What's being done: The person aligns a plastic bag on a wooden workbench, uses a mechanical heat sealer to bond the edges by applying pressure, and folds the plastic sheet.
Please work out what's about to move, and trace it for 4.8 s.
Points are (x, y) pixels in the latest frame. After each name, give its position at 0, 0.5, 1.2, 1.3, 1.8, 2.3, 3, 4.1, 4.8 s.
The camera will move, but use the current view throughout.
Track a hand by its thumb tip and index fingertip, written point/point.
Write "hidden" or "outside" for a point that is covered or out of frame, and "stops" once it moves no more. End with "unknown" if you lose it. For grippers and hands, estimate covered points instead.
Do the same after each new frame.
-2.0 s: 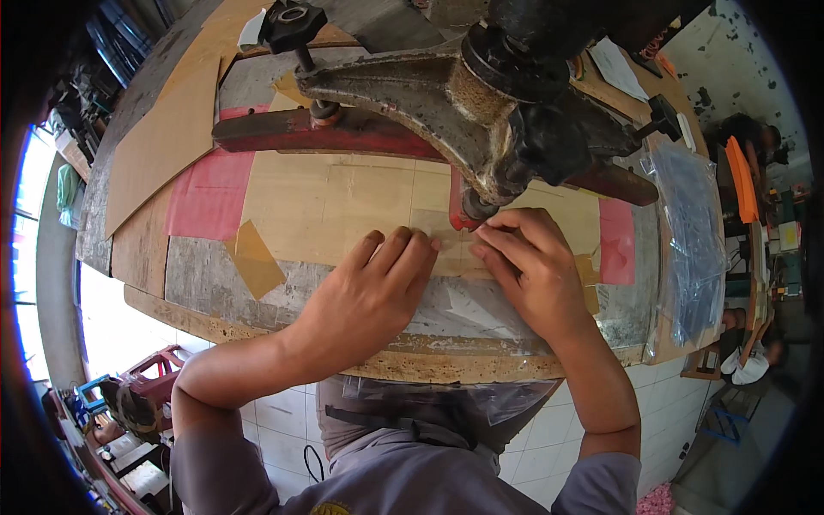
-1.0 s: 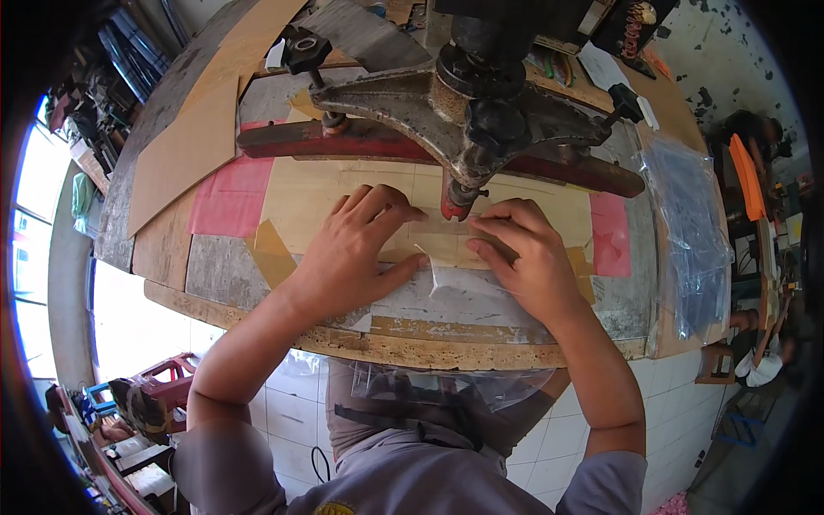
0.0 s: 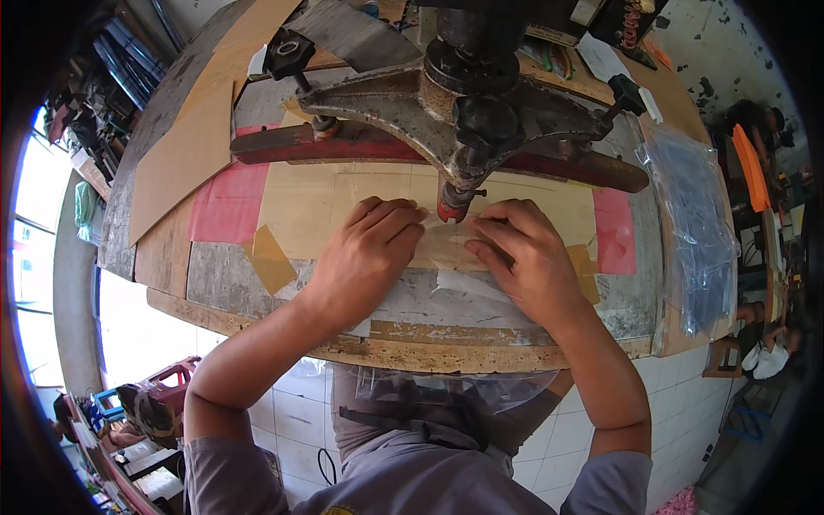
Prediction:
left hand: (405, 249)/(416, 231) (404, 248)/(417, 230) (407, 244)/(415, 230) (407, 245)/(413, 230) (402, 255)/(430, 225) (399, 263)/(426, 228) (407, 263)/(426, 226) (409, 238)/(420, 186) (410, 255)/(420, 193)
right hand: (476, 249)/(480, 228) (479, 250)/(471, 222) (488, 246)/(454, 215) (487, 247)/(452, 215) (484, 245)/(456, 217) (484, 248)/(473, 219) (512, 260)/(491, 226) (484, 242)/(480, 191) (486, 242)/(485, 202)

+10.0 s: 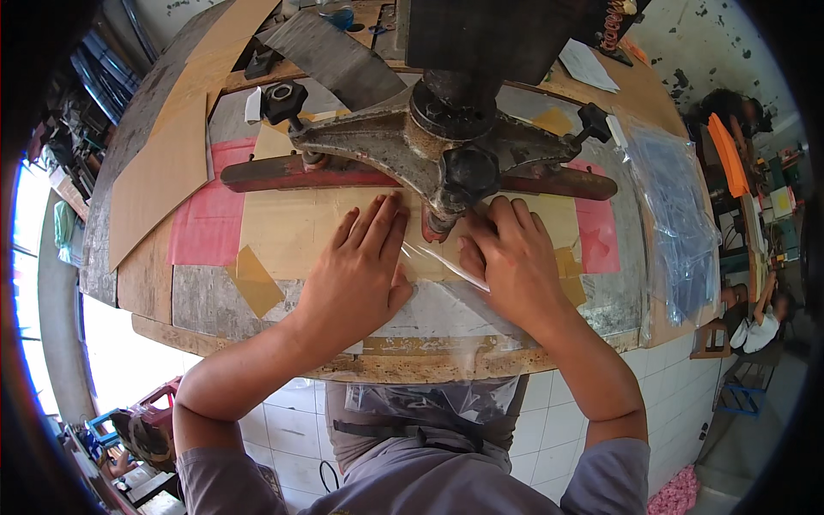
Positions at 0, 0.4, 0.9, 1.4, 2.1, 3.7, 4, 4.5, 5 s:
right hand: (470, 246)/(467, 202) (470, 244)/(467, 202) (467, 245)/(466, 215) (564, 337)/(579, 309) (552, 353)/(578, 329) (554, 354)/(579, 330) (565, 364)/(584, 329) (552, 361)/(580, 332) (544, 350)/(577, 332)

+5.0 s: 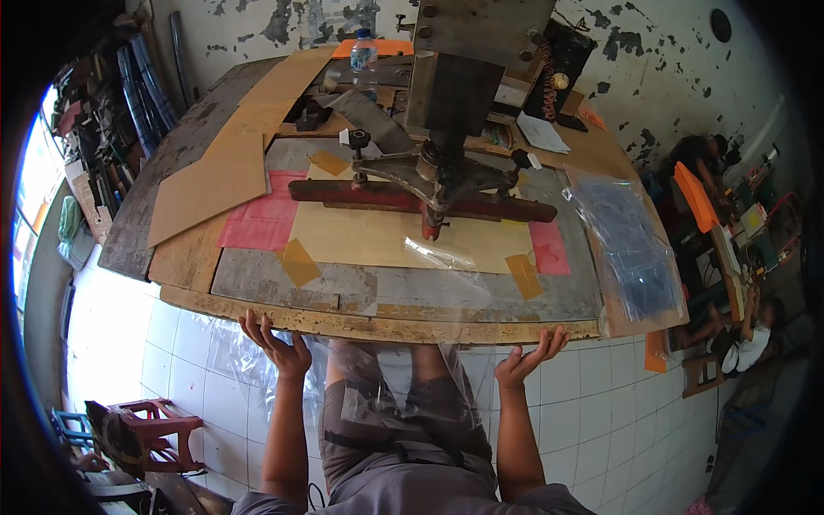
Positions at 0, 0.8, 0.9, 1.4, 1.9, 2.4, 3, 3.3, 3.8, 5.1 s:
clear plastic bag: (422, 309) (422, 309) (422, 309) (422, 309) (422, 309) (422, 309) (411, 371) (413, 353) (423, 335) (431, 344)
left hand: (293, 329)/(262, 315) (295, 329)/(262, 315) (295, 328)/(261, 315) (295, 329)/(262, 315) (296, 328)/(263, 314) (295, 326)/(267, 310) (319, 319)/(307, 293) (395, 295)/(391, 273) (396, 270)/(406, 275) (428, 300)/(431, 295)

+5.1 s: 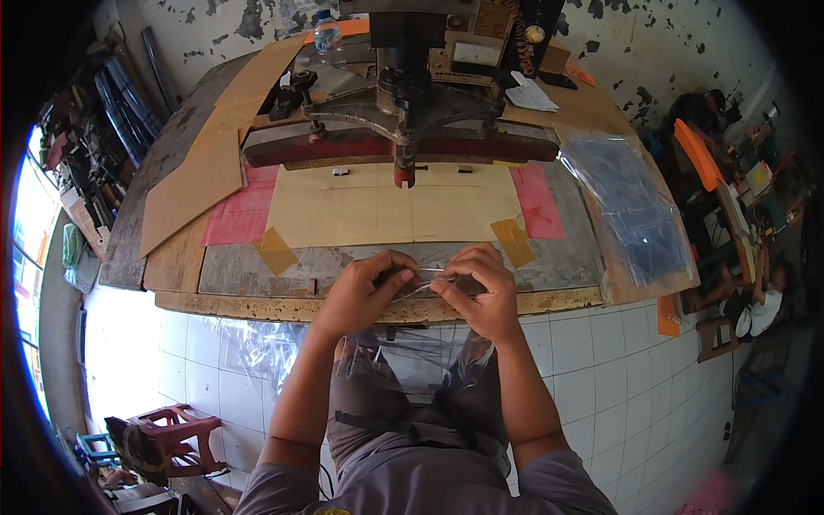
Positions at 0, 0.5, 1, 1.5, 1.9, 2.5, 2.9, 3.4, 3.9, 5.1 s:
clear plastic bag: (422, 322) (422, 322) (420, 328) (418, 329) (418, 330) (420, 325) (424, 316) (423, 316) (439, 321) (451, 324)
left hand: (407, 275)/(411, 270) (404, 271)/(407, 266) (396, 269)/(402, 264) (395, 274)/(400, 271) (396, 273)/(400, 270) (396, 270)/(395, 254) (395, 272)/(385, 240) (399, 274)/(396, 245) (407, 279)/(407, 261) (407, 293)/(412, 272)
right hand: (434, 287)/(443, 274) (436, 285)/(445, 270) (434, 293)/(436, 281) (433, 301)/(428, 284) (433, 300)/(427, 283) (439, 283)/(438, 265) (446, 270)/(450, 245) (445, 272)/(449, 246) (577, 208)/(568, 208) (554, 96)/(554, 82)

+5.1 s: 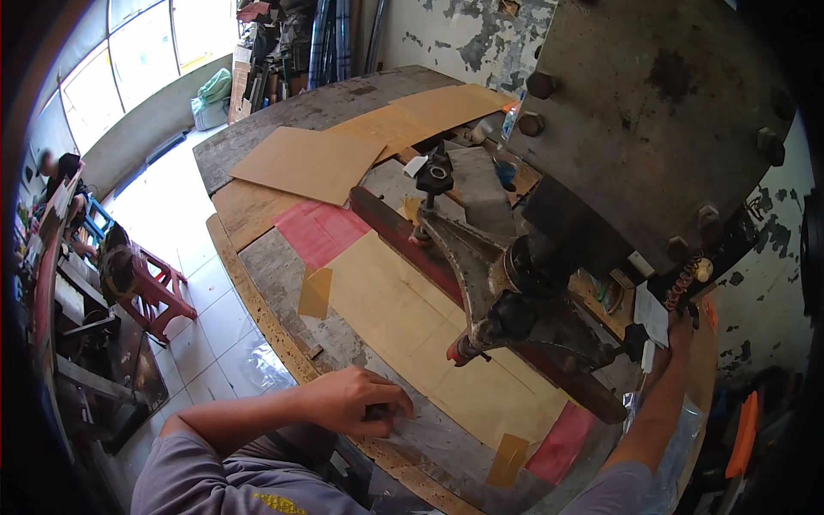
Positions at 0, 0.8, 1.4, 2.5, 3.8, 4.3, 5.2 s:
black smartphone: (690, 312) (684, 320) stops
right hand: (676, 319)/(686, 305) (677, 322)/(694, 319) (668, 329)/(688, 332) (667, 329)/(693, 321) stops

